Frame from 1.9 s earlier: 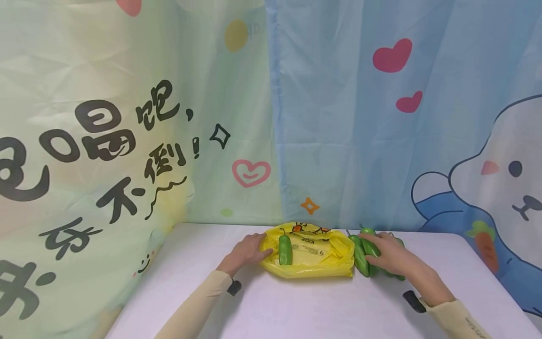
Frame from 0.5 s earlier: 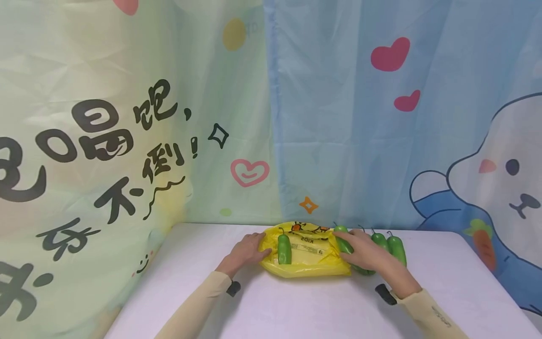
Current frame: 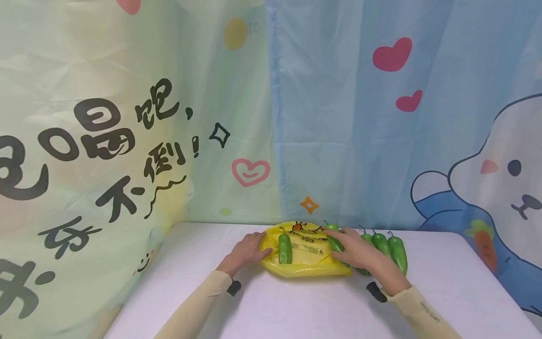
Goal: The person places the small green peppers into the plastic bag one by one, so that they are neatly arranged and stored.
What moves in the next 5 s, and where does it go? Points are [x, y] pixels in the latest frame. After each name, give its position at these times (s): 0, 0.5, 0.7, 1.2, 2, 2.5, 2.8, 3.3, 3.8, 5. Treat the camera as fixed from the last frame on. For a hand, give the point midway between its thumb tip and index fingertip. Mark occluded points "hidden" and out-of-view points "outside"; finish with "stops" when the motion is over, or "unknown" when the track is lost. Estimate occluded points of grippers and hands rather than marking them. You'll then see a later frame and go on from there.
small green pepper: [335, 242] [327, 243] [324, 244] [315, 245] [300, 246] [297, 247] [297, 248] [298, 248] stops
right hand: [331, 239] [324, 241] [320, 241] [312, 242] [298, 241] [296, 244] [296, 245] [297, 246] [297, 246] [307, 242]

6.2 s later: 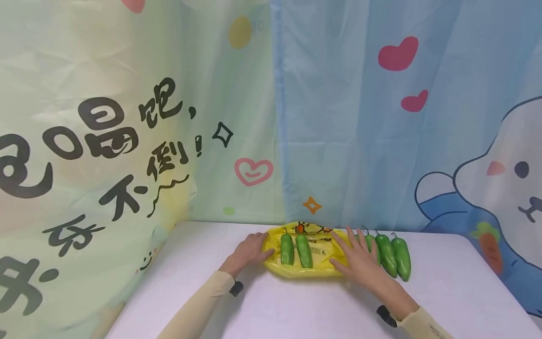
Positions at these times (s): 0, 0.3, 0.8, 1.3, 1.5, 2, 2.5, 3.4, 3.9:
right hand: [337, 243] [343, 244] [349, 243] [357, 246] [361, 246] [372, 248] [382, 249] [396, 254] [398, 256]

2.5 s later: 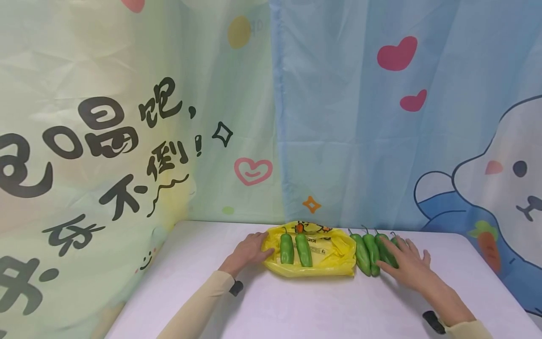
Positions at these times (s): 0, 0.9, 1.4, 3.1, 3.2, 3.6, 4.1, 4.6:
right hand: [382, 248] [395, 253] [397, 255] [399, 251] stops

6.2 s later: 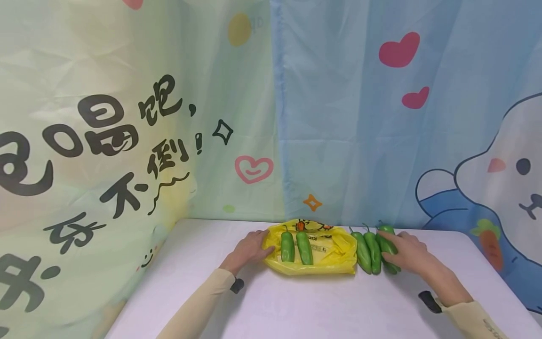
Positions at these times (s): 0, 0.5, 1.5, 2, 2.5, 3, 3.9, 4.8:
small green pepper: [388, 246] [381, 245] [362, 240] [353, 239] [344, 238] [334, 240] [321, 245] [318, 247]
right hand: [384, 242] [377, 241] [358, 238] [349, 236] [340, 236] [330, 237] [319, 240] [316, 243]

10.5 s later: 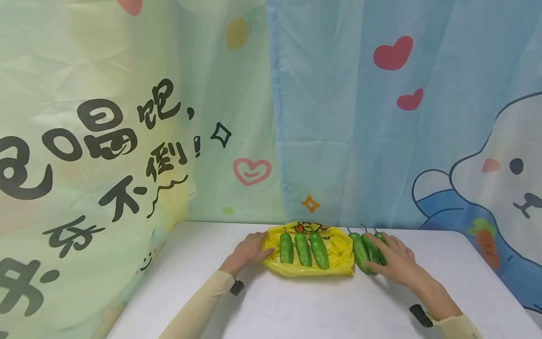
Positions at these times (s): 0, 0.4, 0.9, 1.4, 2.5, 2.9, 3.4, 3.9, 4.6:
right hand: [369, 247] [378, 246] [381, 246] [381, 248] [381, 246] stops

